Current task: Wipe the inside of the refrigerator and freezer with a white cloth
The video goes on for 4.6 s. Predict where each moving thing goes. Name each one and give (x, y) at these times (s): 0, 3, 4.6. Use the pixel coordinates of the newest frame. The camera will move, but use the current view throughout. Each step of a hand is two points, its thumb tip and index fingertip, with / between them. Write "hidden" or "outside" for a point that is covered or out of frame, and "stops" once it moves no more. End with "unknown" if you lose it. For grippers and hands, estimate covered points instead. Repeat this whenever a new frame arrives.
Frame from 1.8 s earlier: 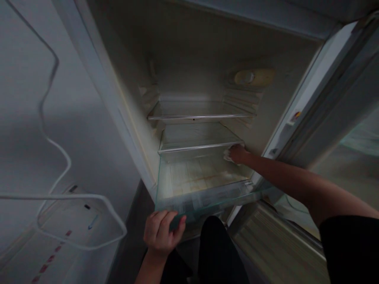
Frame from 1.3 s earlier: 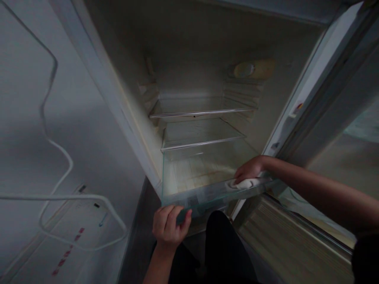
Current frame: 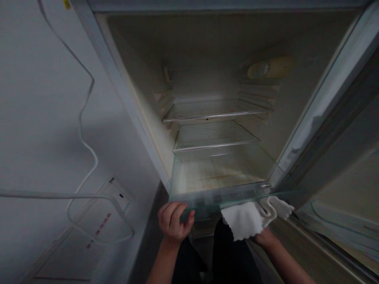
white cloth: hidden (231, 235) (222, 229)
clear green plastic drawer: (224, 177) (212, 150) (212, 150)
left hand: (190, 209)/(186, 205) (232, 223)/(232, 210) (217, 235)/(216, 231)

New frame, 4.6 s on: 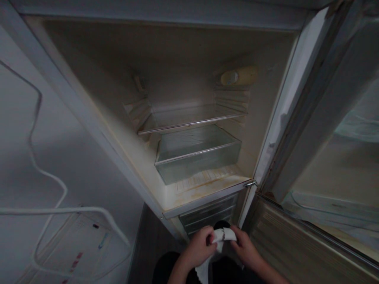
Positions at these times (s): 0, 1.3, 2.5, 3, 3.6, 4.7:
white cloth: (218, 239) hidden (211, 187) (216, 182) (220, 183) (214, 184)
left hand: (213, 248)/(211, 243) outside (197, 255)/(205, 242) (192, 239)/(200, 231) (154, 215)/(141, 208) (188, 231)/(175, 217)

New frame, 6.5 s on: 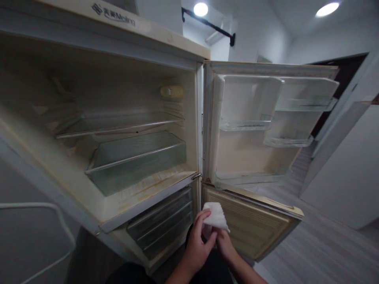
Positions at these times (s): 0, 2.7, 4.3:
white cloth: (215, 219) hidden (218, 113)
left hand: (214, 235)/(211, 216) (239, 206)/(233, 193) (242, 204)/(234, 191)

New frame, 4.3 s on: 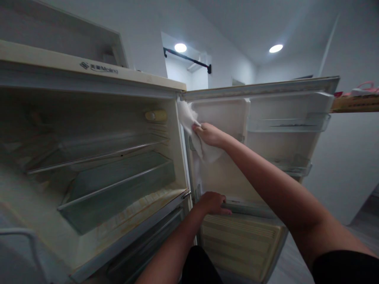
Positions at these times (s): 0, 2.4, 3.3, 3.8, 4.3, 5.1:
white cloth: (197, 133) hidden hidden (274, 116) (254, 122) (274, 141)

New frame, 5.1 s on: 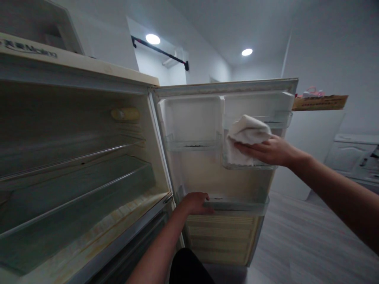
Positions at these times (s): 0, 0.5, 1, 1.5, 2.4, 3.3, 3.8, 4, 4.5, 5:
white cloth: (248, 137) (235, 149) (238, 151) (242, 155) (250, 163) (249, 174) (211, 168) (186, 162) (203, 157) (222, 174)
right hand: (252, 148)/(236, 148) (243, 153)/(230, 145) (236, 149)/(234, 151) unknown

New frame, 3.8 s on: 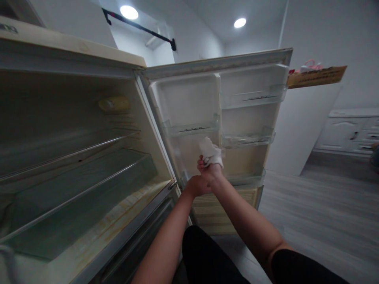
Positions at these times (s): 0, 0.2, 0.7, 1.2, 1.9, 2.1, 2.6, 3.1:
white cloth: (210, 152) (185, 149) (201, 142) (222, 157) (186, 164) (186, 165) (243, 172) (213, 183)
right hand: (207, 148)/(205, 154) (188, 146)/(191, 144) (194, 146)/(197, 138) (234, 161)/(227, 155) (194, 168)/(186, 170) (194, 171)/(189, 173) (246, 166)/(243, 168) (208, 182)/(204, 183)

